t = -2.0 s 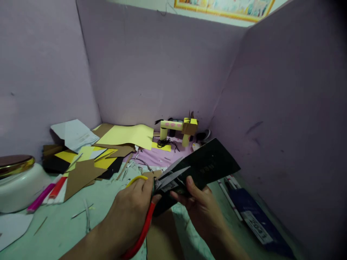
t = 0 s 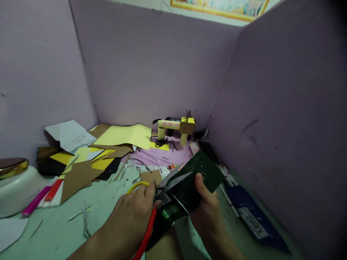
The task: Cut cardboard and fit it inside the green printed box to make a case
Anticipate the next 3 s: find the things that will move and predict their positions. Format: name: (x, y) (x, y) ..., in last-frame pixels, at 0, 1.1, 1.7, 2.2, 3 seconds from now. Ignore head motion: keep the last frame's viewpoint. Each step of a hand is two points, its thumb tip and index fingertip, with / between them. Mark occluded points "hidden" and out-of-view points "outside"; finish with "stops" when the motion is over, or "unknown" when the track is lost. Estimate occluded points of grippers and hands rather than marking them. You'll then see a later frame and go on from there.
scissors with red and yellow handles: (157, 193) hidden (163, 193) (162, 196) (164, 196)
right hand: (197, 173)/(193, 166) (196, 178)/(188, 172) (189, 183)/(190, 175) (195, 180)/(188, 173) (192, 180)/(185, 172)

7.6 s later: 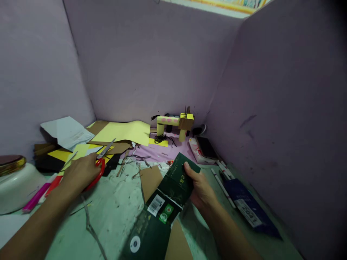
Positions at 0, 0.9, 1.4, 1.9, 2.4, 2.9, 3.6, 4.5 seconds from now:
scissors with red and yellow handles: hidden (100, 166) (89, 172) (94, 184) stops
green cardboard strip with barcode: (162, 209) (157, 220) (149, 196) (113, 192) (111, 191) (112, 193) (143, 232) (143, 232)
brown-backed green cardboard strip with colored dots: (168, 220) (168, 220) (168, 220) (168, 220) (163, 210) (168, 187) (161, 205) (158, 203)
right hand: (182, 162)/(181, 166) (177, 164)/(164, 168) (170, 181)/(168, 181) (156, 218)/(168, 198) (167, 199)/(170, 192) (174, 178)/(177, 179) (168, 185)/(168, 189) (169, 229)/(174, 187)

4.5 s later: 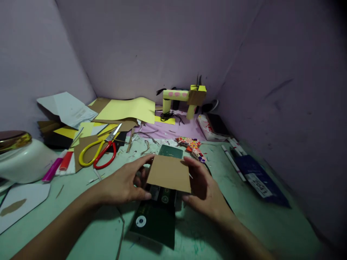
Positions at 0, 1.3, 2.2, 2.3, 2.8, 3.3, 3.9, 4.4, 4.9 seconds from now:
brown-backed green cardboard strip with colored dots: (170, 176) (165, 183) (150, 169) (148, 169) (159, 189) (163, 185) (163, 180) (163, 184) (163, 188)
left hand: (152, 196)/(157, 156) (151, 199)/(158, 155) (133, 137)/(129, 138) (134, 136)/(131, 136) (164, 152)/(159, 154) (159, 149)/(151, 155) (162, 146)/(164, 149) (162, 150)/(162, 154) (161, 149)/(161, 152)
right hand: (183, 199)/(185, 161) (180, 206)/(187, 159) (179, 157)/(174, 161) (179, 157)/(182, 159) (172, 150)/(176, 153) (178, 147)/(171, 148) (178, 149)/(170, 156) (173, 150)/(167, 151) (171, 150)/(165, 149)

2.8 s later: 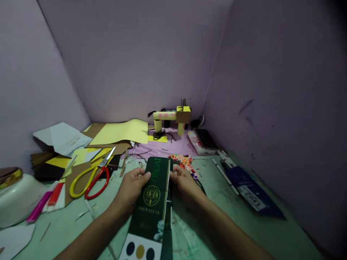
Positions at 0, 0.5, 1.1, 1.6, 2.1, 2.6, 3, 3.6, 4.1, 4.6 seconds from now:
brown-backed green cardboard strip with colored dots: (149, 217) (153, 212) (153, 207) (154, 210) (154, 215) (150, 204) (144, 193) (142, 190) (145, 202) (153, 188)
left hand: (156, 174)/(151, 177) (150, 172)/(143, 179) (153, 169)/(156, 172) (153, 173)/(154, 176) (152, 172)/(153, 174) (143, 163)/(144, 166) (132, 160)/(136, 163) (129, 159)/(133, 161) (133, 159)/(137, 160) (135, 162)/(138, 156)
right hand: (163, 171)/(168, 173) (167, 169)/(162, 170) (167, 171)/(161, 178) (162, 172)/(158, 173) (161, 173)/(156, 172) (149, 202)/(148, 193) (145, 217)/(145, 207) (143, 211)/(146, 207) (147, 208)/(149, 199) (154, 198)/(157, 189)

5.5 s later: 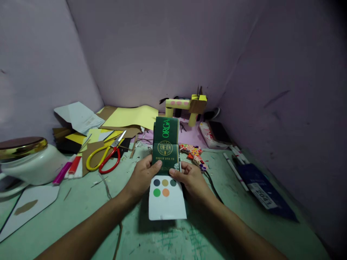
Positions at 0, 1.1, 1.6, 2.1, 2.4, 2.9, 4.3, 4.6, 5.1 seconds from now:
green cardboard strip with barcode: hidden hidden (177, 146) (178, 148) hidden hidden (181, 208) stops
left hand: (167, 161)/(166, 161) (167, 164)/(162, 157) (169, 171)/(163, 158) (172, 173)/(164, 160) (164, 163)/(162, 157) (162, 174)/(168, 172) (176, 192)/(174, 197) (147, 162)/(147, 163) (109, 161)/(111, 155)
right hand: (168, 172)/(168, 168) (177, 161)/(173, 171) (179, 158)/(170, 166) (177, 158)/(173, 169) (173, 166)/(174, 163) (179, 156)/(176, 165) (173, 194)/(167, 193) (174, 188)/(168, 187) (176, 188)/(169, 187)

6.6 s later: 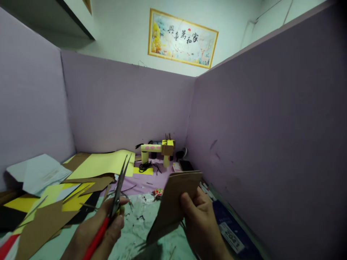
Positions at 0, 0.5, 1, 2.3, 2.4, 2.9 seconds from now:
scissors with red and yellow handles: (113, 209) outside (81, 215) (86, 218) stops
green cardboard strip with barcode: (171, 206) (167, 251) (158, 218) hidden hidden (154, 226)
brown-backed green cardboard strip with colored dots: hidden hidden (158, 222) (143, 246) (141, 248) (134, 247)
left hand: (117, 214)/(121, 202) outside/(107, 250) (80, 225)/(86, 213) (143, 236)/(145, 231) (138, 215)/(144, 210) (137, 183)/(135, 186)
right hand: (178, 194)/(171, 187) (166, 238)/(167, 243) (155, 221)/(153, 225) (147, 203)/(149, 199) (147, 206)/(148, 200) (155, 188)/(145, 198)

